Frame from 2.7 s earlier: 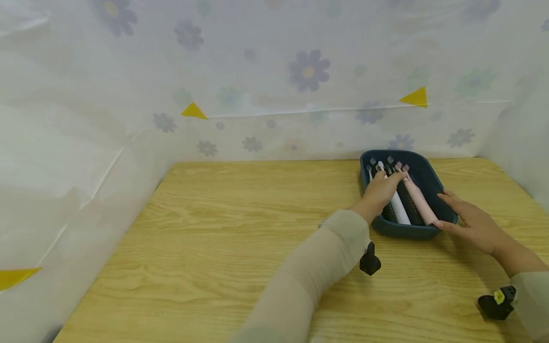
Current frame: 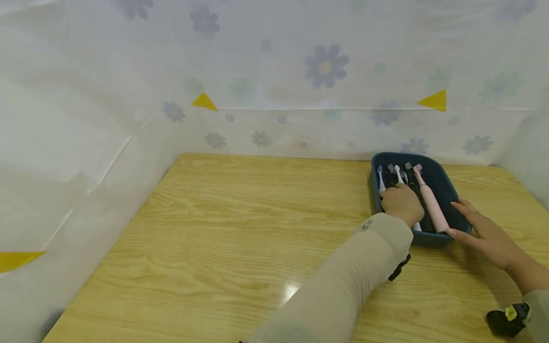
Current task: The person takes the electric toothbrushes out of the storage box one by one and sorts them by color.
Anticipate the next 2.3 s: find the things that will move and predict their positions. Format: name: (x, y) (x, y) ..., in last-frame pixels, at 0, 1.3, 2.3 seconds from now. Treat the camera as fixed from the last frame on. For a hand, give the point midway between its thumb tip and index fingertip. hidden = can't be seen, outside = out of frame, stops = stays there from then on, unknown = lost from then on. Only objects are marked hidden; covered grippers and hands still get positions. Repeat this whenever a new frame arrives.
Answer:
black electric toothbrush: (394, 179) (405, 196) hidden
left hand: (410, 196) (404, 179) unknown

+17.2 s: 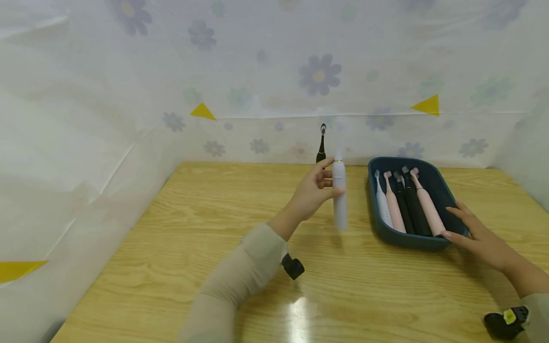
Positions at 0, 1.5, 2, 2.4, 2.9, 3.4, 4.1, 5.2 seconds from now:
white electric toothbrush: (340, 186) (276, 166) (270, 165) stops
left hand: (341, 173) (276, 155) (271, 155) (268, 155) (270, 157) (272, 156) (272, 158) (272, 164)

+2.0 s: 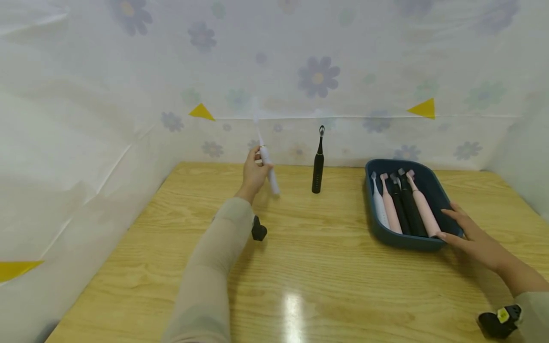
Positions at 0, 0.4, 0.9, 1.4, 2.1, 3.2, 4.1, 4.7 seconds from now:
left hand: (269, 156) (266, 156) (269, 158) (271, 157) (271, 159) (271, 164) (325, 179) (355, 185)

